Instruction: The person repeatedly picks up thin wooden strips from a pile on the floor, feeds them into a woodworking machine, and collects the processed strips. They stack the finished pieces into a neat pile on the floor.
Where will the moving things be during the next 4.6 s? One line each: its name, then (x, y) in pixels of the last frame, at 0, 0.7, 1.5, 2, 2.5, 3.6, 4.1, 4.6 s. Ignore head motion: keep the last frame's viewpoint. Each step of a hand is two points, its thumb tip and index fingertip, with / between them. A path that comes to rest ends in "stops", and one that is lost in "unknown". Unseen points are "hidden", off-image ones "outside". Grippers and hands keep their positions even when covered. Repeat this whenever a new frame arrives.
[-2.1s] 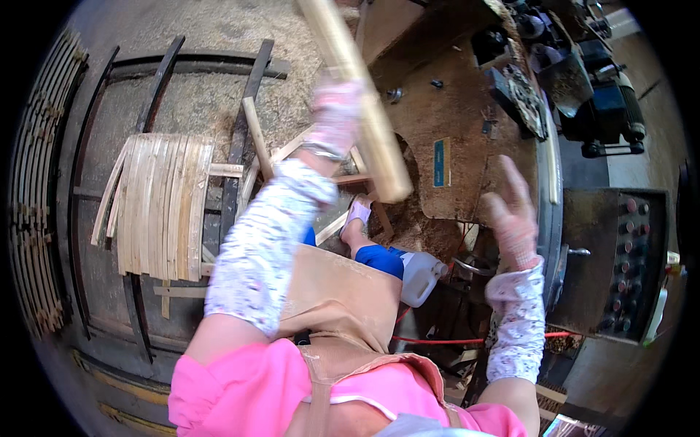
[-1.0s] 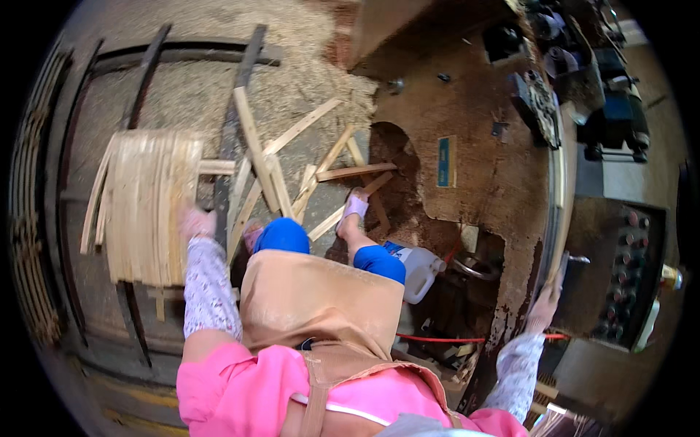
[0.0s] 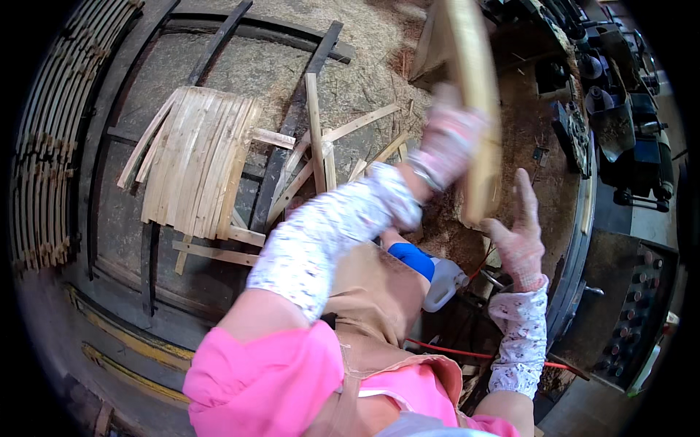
pale wooden strip: (475, 104) (628, 236) (584, 427) hidden hidden hidden hidden hidden
pale wooden strip: hidden hidden hidden (284, 119) (427, 117) (588, 208) (593, 207) hidden
pale wooden strip: hidden hidden hidden hidden (211, 163) (192, 265) (495, 74) (584, 227)
left hand: (468, 135)/(461, 127) (232, 201)/(216, 172) (217, 180)/(213, 173) (263, 154)/(265, 156) (208, 160)/(214, 157) (195, 264)/(185, 259) (469, 130)/(459, 107) (238, 216)/(236, 226)
right hand: (491, 220)/(523, 172) (570, 299)/(591, 294) (550, 425)/outside (501, 301)/(523, 286) (433, 235)/(434, 222) (584, 247)/(585, 245) (479, 236)/(515, 188) (558, 308)/(568, 301)

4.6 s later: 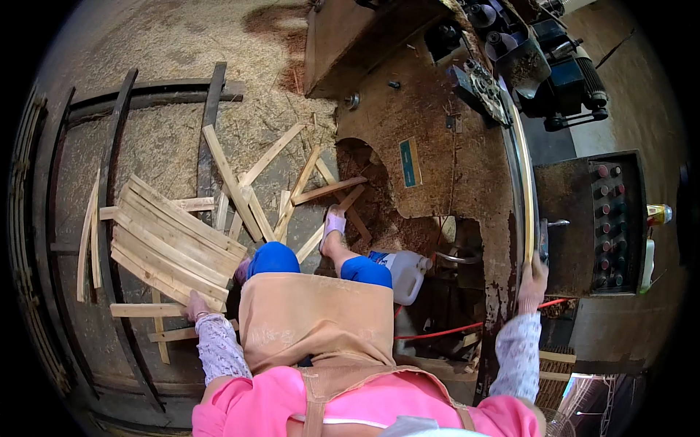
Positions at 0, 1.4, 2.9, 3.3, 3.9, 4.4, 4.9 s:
pale wooden strip: hidden (433, 95) (518, 171) (525, 153) hidden hidden hidden
pale wooden strip: hidden (373, 116) (328, 139) (318, 125) (539, 186) (549, 116) (523, 213)
pale wooden strip: hidden (312, 74) (292, 128) (271, 121) (443, 142) (349, 150) (293, 137)
left hand: (192, 290)/(194, 299) (401, 217)/(393, 196) (346, 192)/(338, 186) (349, 183)/(328, 170) (460, 195)/(445, 177) (368, 189)/(363, 167) (327, 174)/(313, 163)
right hand: (527, 264)/(535, 253) (420, 236)/(426, 196) (526, 241)/(531, 232) (499, 176)/(505, 160) (516, 291)/(534, 267) (532, 177)/(544, 169) (521, 279)/(526, 270)

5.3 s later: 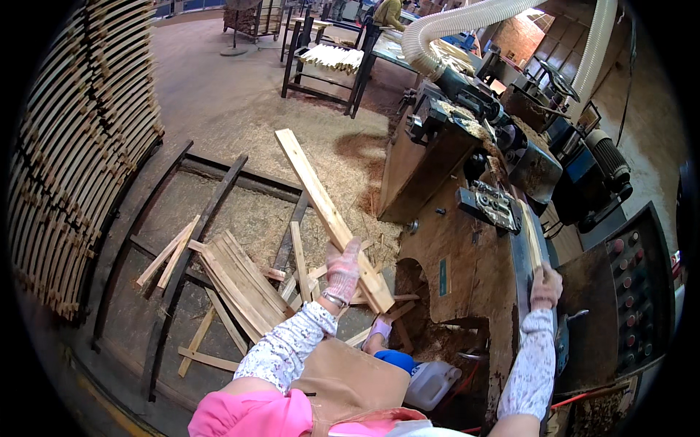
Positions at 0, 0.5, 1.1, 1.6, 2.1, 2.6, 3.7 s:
pale wooden strip: (334, 221) (526, 236) (569, 215) hidden hidden hidden hidden
pale wooden strip: hidden hidden (234, 292) (233, 295) (229, 310) (405, 210) (560, 291)
left hand: (365, 248)/(352, 241) (460, 271)/(459, 249) (252, 306)/(235, 312) (255, 311)/(236, 322) (245, 317)/(242, 322) (429, 273)/(422, 260) (254, 312)/(249, 319)
right hand: (537, 270)/(541, 267) (517, 351)/(536, 327) (566, 267)/(573, 258) (548, 384)/(552, 383) (535, 264)/(543, 259) (431, 315)/(446, 281) (550, 375)/(558, 365)

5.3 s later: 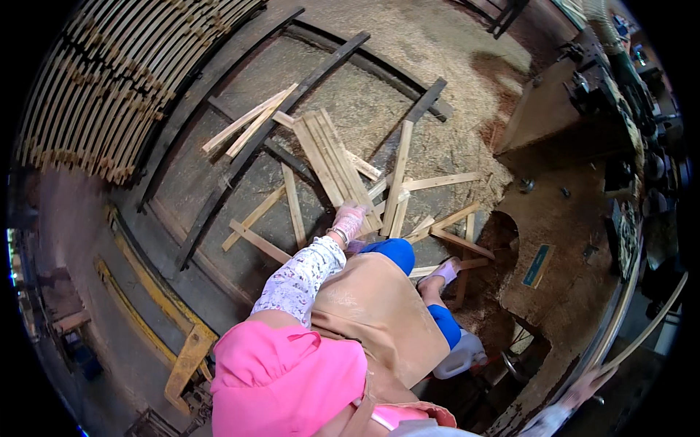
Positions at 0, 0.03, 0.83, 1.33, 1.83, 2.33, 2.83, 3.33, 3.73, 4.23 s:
pale wooden strip: (320, 169) (320, 169) (325, 158) (514, 136) (596, 378) (665, 281) hidden hidden hidden hidden
pale wooden strip: (346, 169) (346, 169) (346, 169) (346, 169) (346, 169) (346, 169) (353, 160) (389, 136) (632, 259) (586, 379)
pale wooden strip: (334, 172) (334, 172) (334, 172) (334, 172) (334, 172) (334, 172) (341, 164) (385, 140) (607, 270) (536, 273)
left hand: (370, 205)/(365, 207) (364, 204)/(359, 205) (343, 186)/(337, 188) (548, 204)/(532, 195) (436, 216)/(432, 209) (355, 203)/(344, 200) (367, 182)/(330, 181) (410, 159)/(414, 161) (584, 293)/(588, 294) (525, 289)/(532, 281)
right hand: (602, 372)/(612, 371) (612, 355)/(623, 354) (568, 370)/(583, 365) (552, 300)/(583, 269) outside (618, 348)/(631, 344) (542, 434)/(550, 429) (592, 330)/(605, 318) (553, 370)/(588, 340) (529, 431)/(538, 431)

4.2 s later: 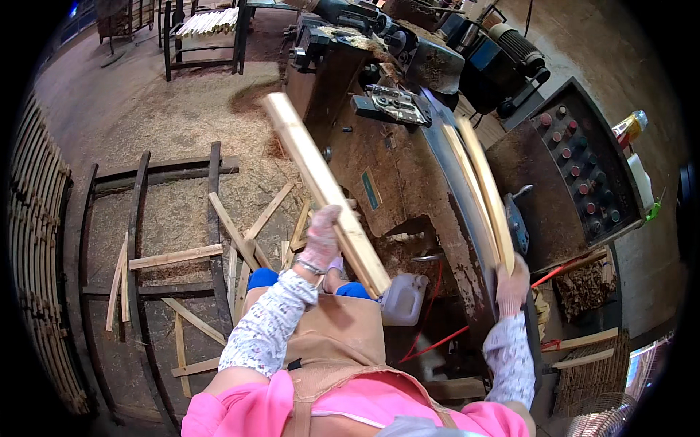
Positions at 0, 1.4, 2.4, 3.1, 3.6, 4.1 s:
pale wooden strip: (489, 194) (440, 145) hidden hidden hidden hidden
pale wooden strip: (326, 193) (245, 181) (466, 93) (467, 155) (400, 130) hidden
left hand: (337, 209)/(346, 200) (265, 185)/(274, 176) (211, 301)/(204, 301) (220, 344)/(217, 344) (226, 296)/(220, 297) (255, 262)/(241, 269)
right hand: (504, 265)/(512, 256) (393, 179)/(390, 153) (481, 155)/(490, 145) (497, 197)/(498, 191) (336, 144)/(334, 131) (316, 243)/(325, 251)

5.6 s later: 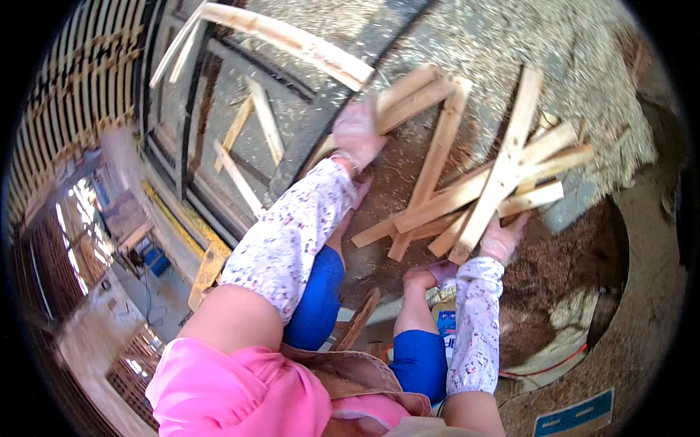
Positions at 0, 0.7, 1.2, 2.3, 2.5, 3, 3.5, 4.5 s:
stacked wooden slats: (290, 38) (290, 38) (290, 38) (240, 12) (248, 11) outside outside (501, 30)
pale wooden slat: (238, 180) (238, 180) (238, 180) (195, 82) (251, 24) outside outside hidden
pale wooden slat: (267, 120) (267, 120) (267, 120) (267, 120) (267, 120) (258, 117) (217, 130) hidden
yellowish wooden slat: (233, 132) (233, 132) (233, 132) (233, 132) (233, 132) (233, 132) (212, 119) hidden
left hand: (383, 136)/(375, 98) (482, 167)/(453, 141) (278, 120)/(240, 119) (204, 76)/(216, 72) (236, 58)/(232, 51) (254, 130)/(246, 123) (208, 157)/(200, 148) outside
right hand: (493, 208)/(529, 212) (529, 190)/(516, 190) (370, 71)/(379, 22) (310, 91)/(320, 60) (312, 106)/(321, 66) (417, 76)/(431, 34) (407, 92)/(440, 61) (464, 147)/(520, 120)

